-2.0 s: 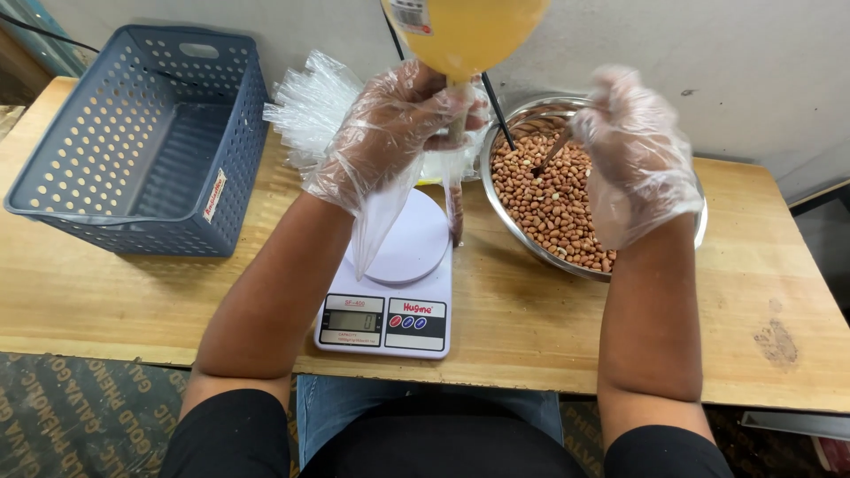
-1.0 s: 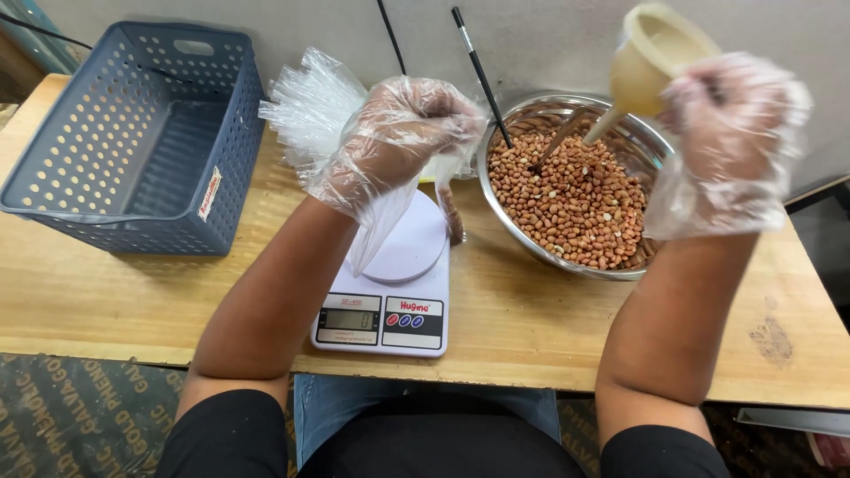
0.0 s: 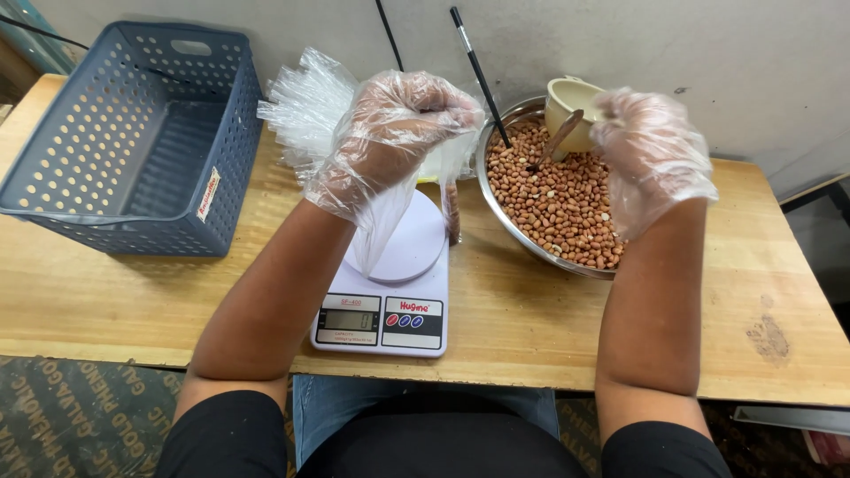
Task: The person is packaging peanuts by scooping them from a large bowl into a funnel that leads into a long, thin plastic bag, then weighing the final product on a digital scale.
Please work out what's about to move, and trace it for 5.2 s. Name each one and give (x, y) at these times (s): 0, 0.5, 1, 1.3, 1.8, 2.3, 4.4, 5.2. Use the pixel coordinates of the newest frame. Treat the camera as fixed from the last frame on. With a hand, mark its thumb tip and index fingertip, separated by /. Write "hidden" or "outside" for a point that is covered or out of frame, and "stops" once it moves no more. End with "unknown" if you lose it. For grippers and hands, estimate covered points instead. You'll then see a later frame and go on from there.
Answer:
long thin plastic bag: (449, 193) (476, 214) (553, 137) (546, 125) (553, 125) (539, 121) hidden (504, 163)
left hand: (475, 117)/(475, 115) (513, 153)/(519, 115) (507, 163)/(513, 161) (493, 162)/(487, 154) (496, 157)/(497, 156) (492, 149)/(490, 153) unknown
right hand: (603, 125)/(592, 107) (485, 179)/(486, 180) (616, 104)/(630, 107) (616, 92)/(633, 102) (614, 90)/(636, 96) (602, 99)/(616, 98) (641, 88)/(646, 63) (508, 135)/(508, 146)

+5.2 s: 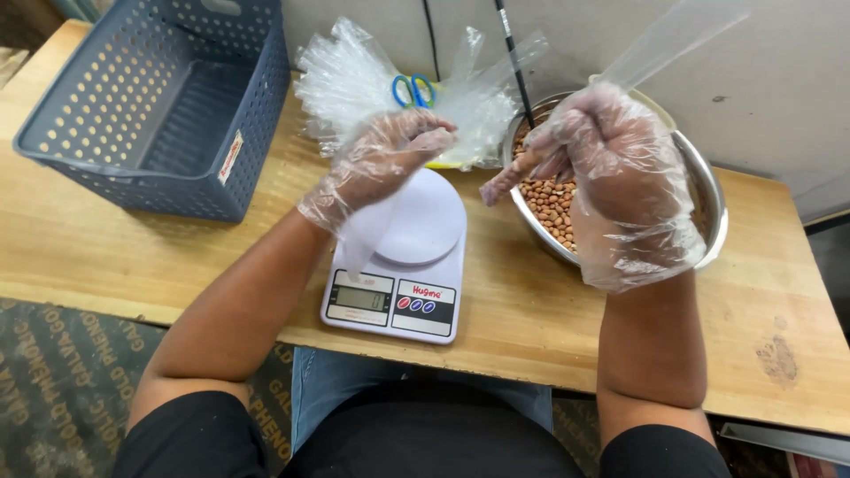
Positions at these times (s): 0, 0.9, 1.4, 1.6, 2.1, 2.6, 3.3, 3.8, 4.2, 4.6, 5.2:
long thin plastic bag: (551, 146) (393, 212) (409, 236) (409, 236) (409, 236) (398, 183) (279, 184) (200, 185) (189, 185) (221, 232) (191, 244)
left hand: (444, 137)/(454, 133) (364, 108)/(361, 121) (360, 108)/(350, 127) (364, 109)/(356, 125) (364, 110)/(355, 126) (381, 129)/(376, 124) (401, 144)/(404, 129) (403, 155)/(411, 122) (373, 129)/(395, 102) (409, 158)/(420, 126) (406, 145)/(408, 114)
right hand: (557, 118)/(555, 130) (442, 245)/(411, 234) (510, 247)/(480, 207) (520, 237)/(487, 208) (485, 254)/(436, 259) (441, 200)/(415, 195) (157, 162)/(146, 163) (229, 199)/(195, 193) (243, 213)/(192, 205) (245, 215)/(176, 208) (173, 213)/(168, 166)

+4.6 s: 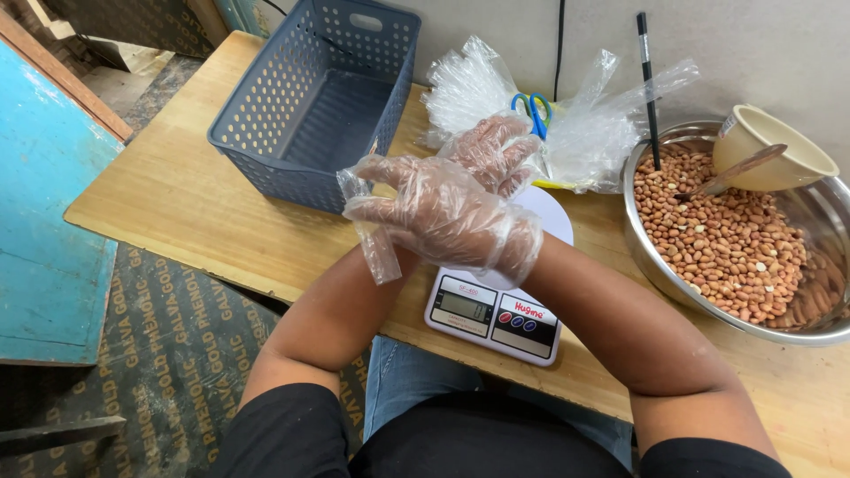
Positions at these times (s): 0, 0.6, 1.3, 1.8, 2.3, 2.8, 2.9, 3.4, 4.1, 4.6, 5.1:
long thin plastic bag: (371, 232) (338, 239) (352, 153) stops
long thin plastic bag: (643, 93) (643, 93) (643, 93) (647, 97) (655, 103) (709, 209) (674, 209) (653, 242) (626, 235) (611, 237) (606, 237)
metal spoon: (736, 170) (736, 170) (736, 170) (736, 170) (736, 170) (736, 170) (736, 170) (736, 170) (730, 197) outside outside
left hand: (520, 178)/(535, 148) (525, 166)/(530, 136) (540, 180)/(532, 170) (553, 177)/(541, 175) (552, 149)/(555, 111) (705, 227)/(697, 228) (696, 226)/(690, 221) (705, 240)/(693, 233) (672, 225)/(666, 218) (660, 224)/(649, 219) (656, 220)/(646, 216)
right hand: (389, 220)/(340, 208) (331, 211)/(328, 169) (497, 158)/(476, 110) (666, 109)/(664, 59) (705, 67)/(697, 59) (774, 204)/(761, 162) outside (767, 215)/(768, 203) (816, 184)/(813, 181) outside outside

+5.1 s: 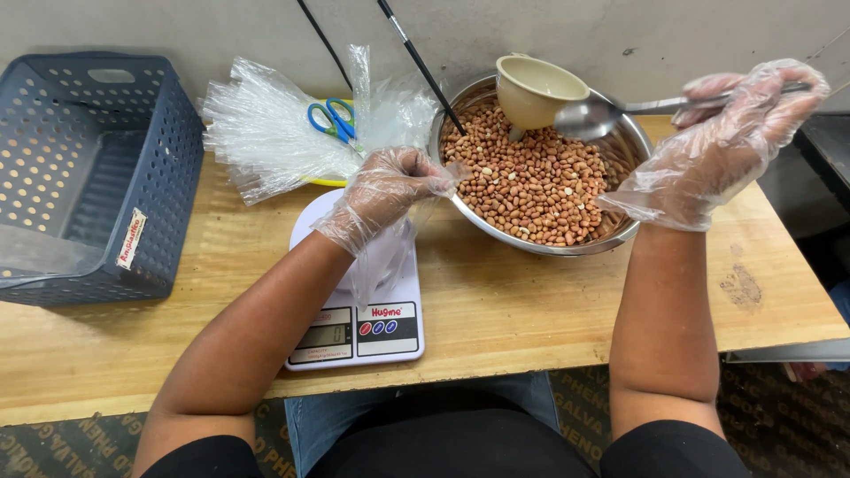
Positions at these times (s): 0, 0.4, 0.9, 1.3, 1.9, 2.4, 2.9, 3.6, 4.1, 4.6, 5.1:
yellow plastic funnel: (537, 90) (535, 90) (581, 56) (546, 79) (505, 92) (431, 73) (482, 104) (486, 117) (431, 82) (433, 78) (413, 76)
long thin plastic bag: (417, 215) (419, 216) (415, 222) (416, 226) (416, 242) (426, 242) (427, 237) (423, 235) (420, 231) (423, 239) (421, 246)
metal spoon: (664, 105) (575, 119) (608, 186) (598, 188) (569, 198) (567, 170) (576, 139) (579, 149) (632, 120) (531, 156) (525, 165)
left hand: (448, 186)/(438, 185) (452, 186)/(443, 184) (453, 185)/(439, 184) (457, 187)/(441, 185) (466, 189)/(464, 171) (450, 158)/(456, 150) (464, 178)/(469, 170) (466, 199)/(470, 194) (441, 162)/(451, 148) (443, 165)/(456, 144) (438, 159)/(447, 146)
right hand: (790, 80)/(759, 70) (554, 127)/(567, 85) (633, 78)/(646, 81) (605, 94)/(619, 102) (564, 115)/(567, 116) (553, 123)/(537, 120) (558, 116)/(550, 92) (546, 124)/(541, 142) (743, 107)/(698, 101) (590, 125)/(583, 123) (568, 130)/(567, 117)

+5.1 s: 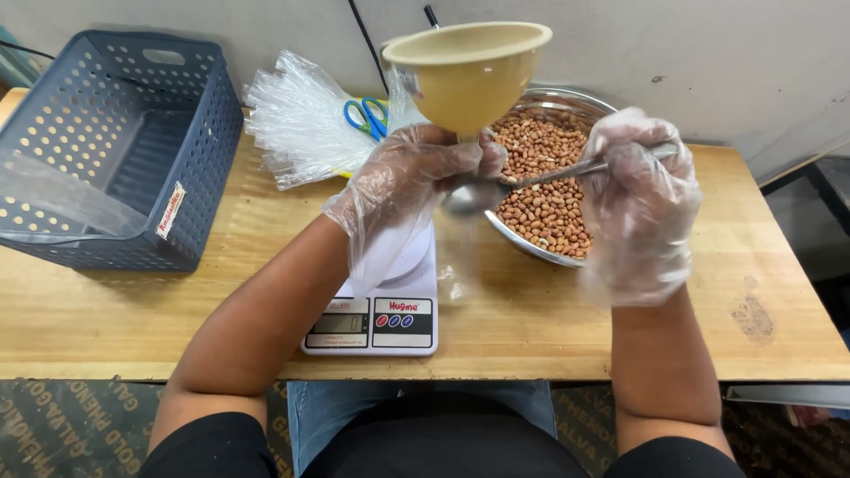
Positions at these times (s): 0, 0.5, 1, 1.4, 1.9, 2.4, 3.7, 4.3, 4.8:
yellow plastic funnel: (466, 77) (464, 76) (503, 112) (494, 145) (567, 152) (492, 72) (453, 58) (437, 59) (518, 134)
long thin plastic bag: (458, 239) (458, 217) (444, 253) (445, 253) (456, 267) (458, 222) (456, 226) (459, 227) (447, 251)
metal spoon: (558, 174) (647, 125) (605, 157) (627, 130) (682, 81) (656, 145) (669, 169) (591, 172) (641, 142)
left hand: (482, 158)/(490, 147) (479, 153)/(486, 146) (468, 174)/(472, 173) (451, 195)/(443, 194) (517, 226)/(525, 218) (503, 162)/(513, 154) (481, 140)/(483, 139) (477, 144)/(484, 140) (446, 153)/(468, 141)
right hand: (612, 141)/(614, 127) (717, 100)/(703, 95) (646, 128)/(642, 130) (687, 110)/(683, 110) (773, 93)/(751, 94) (759, 111)/(731, 116) (756, 108)/(716, 119) (675, 107)/(669, 135) (641, 136)/(637, 137)

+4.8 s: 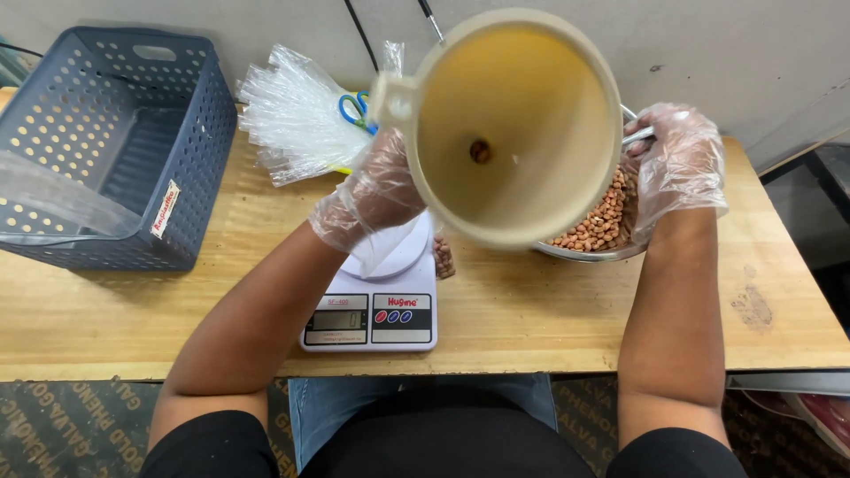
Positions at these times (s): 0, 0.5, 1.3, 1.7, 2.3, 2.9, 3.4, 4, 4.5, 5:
yellow plastic funnel: (510, 130) (543, 150) (507, 145) (499, 89) (504, 209) (486, 129) (512, 109) (488, 59) (457, 63) (485, 168)
long thin plastic bag: (441, 250) (443, 245) (447, 244) (443, 240) (444, 230) (446, 221) (447, 220) (448, 241) (441, 216) (444, 255)
metal spoon: (636, 135) (620, 146) (609, 146) (608, 149) (615, 145) (612, 119) (640, 78) (551, 164) (596, 132) (635, 118)
left hand: (438, 150)/(460, 138) (475, 160)/(479, 165) (447, 153)/(454, 169) (479, 170)/(472, 146) (488, 184)/(490, 178) (447, 164)/(443, 168) (474, 175)/(480, 161) (486, 152)/(500, 142) (471, 136)/(481, 126) (454, 168)/(450, 176)
right hand: (636, 129)/(632, 130) (648, 122)/(633, 127) (653, 115)/(647, 115) (650, 115)/(643, 119) (646, 119)/(641, 121) (690, 98)/(682, 104) (737, 87)/(714, 93) (666, 133)/(648, 142) (660, 91)/(652, 109) (731, 104)/(719, 103)

